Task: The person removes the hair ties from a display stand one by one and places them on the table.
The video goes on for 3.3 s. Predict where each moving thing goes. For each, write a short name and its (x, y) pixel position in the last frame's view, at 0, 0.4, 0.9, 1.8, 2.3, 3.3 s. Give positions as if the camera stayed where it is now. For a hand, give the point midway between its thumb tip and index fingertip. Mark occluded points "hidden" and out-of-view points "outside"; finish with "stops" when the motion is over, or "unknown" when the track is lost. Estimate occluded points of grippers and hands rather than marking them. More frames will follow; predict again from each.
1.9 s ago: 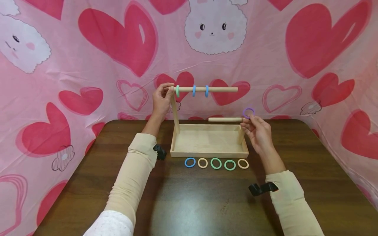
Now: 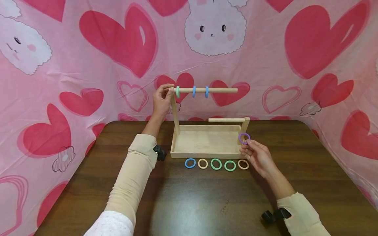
purple hair tie: (244, 138) (245, 142) (246, 147) (241, 162) (242, 173) (240, 177)
right hand: (248, 142) (250, 146) (250, 152) (247, 166) (248, 175) (245, 180)

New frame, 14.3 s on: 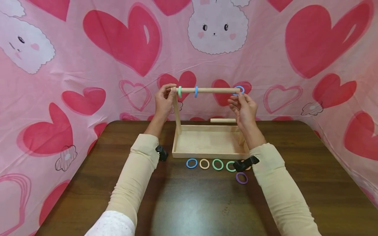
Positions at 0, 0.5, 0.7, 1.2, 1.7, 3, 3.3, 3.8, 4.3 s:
blue hair tie: (239, 91) (240, 91) (241, 91) (244, 92) (245, 94) (246, 100) (245, 104) (243, 112) (241, 117)
right hand: (239, 91) (241, 92) (242, 92) (244, 93) (246, 95) (248, 102) (247, 106) (246, 114) (244, 120)

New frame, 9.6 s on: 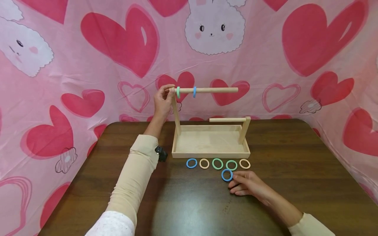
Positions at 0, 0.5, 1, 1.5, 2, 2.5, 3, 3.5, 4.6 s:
right hand: (231, 179) (235, 177) (239, 171) (242, 164) (239, 158) (230, 153) (221, 145) (216, 134) (210, 116)

